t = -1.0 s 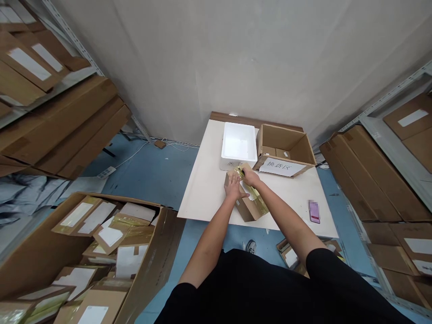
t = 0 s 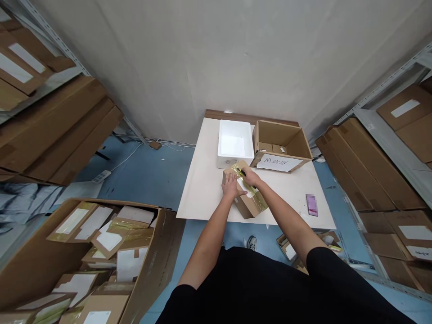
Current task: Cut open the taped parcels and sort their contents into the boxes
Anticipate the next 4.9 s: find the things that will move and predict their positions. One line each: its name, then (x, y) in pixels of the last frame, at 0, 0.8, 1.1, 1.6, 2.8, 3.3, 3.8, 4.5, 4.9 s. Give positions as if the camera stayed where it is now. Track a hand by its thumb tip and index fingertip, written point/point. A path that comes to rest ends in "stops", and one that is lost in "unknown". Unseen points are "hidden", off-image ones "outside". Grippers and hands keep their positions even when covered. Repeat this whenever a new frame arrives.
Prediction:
taped cardboard parcel: (246, 193) (246, 191) (247, 190) (246, 189) (245, 188) (248, 187) (247, 185) (257, 185) (257, 184)
yellow and black utility knife: (242, 173) (247, 178) (252, 181) (253, 183) (254, 189) (268, 204) (287, 203) (284, 178) (286, 196)
left hand: (248, 192)/(236, 173) (248, 192)/(236, 173) (248, 192)/(236, 173) (247, 192)/(236, 173) (247, 192)/(235, 173) (246, 190)/(235, 173) (248, 189)/(235, 173) (258, 196)/(246, 186) (265, 197)/(259, 183)
right hand: (244, 176)/(241, 170) (247, 185)/(244, 176) (249, 189)/(248, 180) (252, 186)/(250, 179) (252, 194)/(251, 185) (270, 213)/(263, 204) (282, 206)/(284, 197) (279, 179)/(284, 173) (285, 191)/(282, 186)

